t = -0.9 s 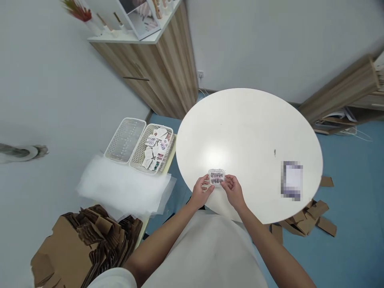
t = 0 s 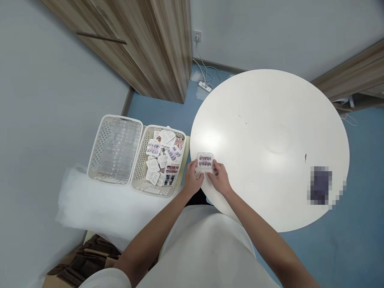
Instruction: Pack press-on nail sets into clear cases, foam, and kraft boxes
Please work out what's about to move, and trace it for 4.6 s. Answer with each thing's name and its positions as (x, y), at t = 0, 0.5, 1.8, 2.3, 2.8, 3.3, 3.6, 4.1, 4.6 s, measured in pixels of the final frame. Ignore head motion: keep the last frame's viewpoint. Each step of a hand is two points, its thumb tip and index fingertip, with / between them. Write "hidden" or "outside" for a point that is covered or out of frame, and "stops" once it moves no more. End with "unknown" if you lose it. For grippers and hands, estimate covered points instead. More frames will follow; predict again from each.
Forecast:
white foam sheet: (114, 208) (114, 208) (114, 208) (114, 208) (114, 208) (116, 209) (110, 212) (115, 215) (111, 233)
left hand: (202, 173)/(197, 159) (201, 171)/(197, 158) (184, 252)/(178, 236) (151, 264)/(148, 249) (138, 226)/(137, 217) (137, 204)/(142, 201) (135, 209)/(140, 206) (131, 217)/(137, 211) (126, 230)/(129, 221)
right hand: (209, 173)/(213, 159) (205, 171)/(211, 156) (205, 234)/(198, 221) (170, 249)/(164, 234) (153, 220)/(145, 211) (155, 209)/(142, 199) (149, 219)/(133, 214) (137, 205)/(129, 202) (121, 224)/(114, 226)

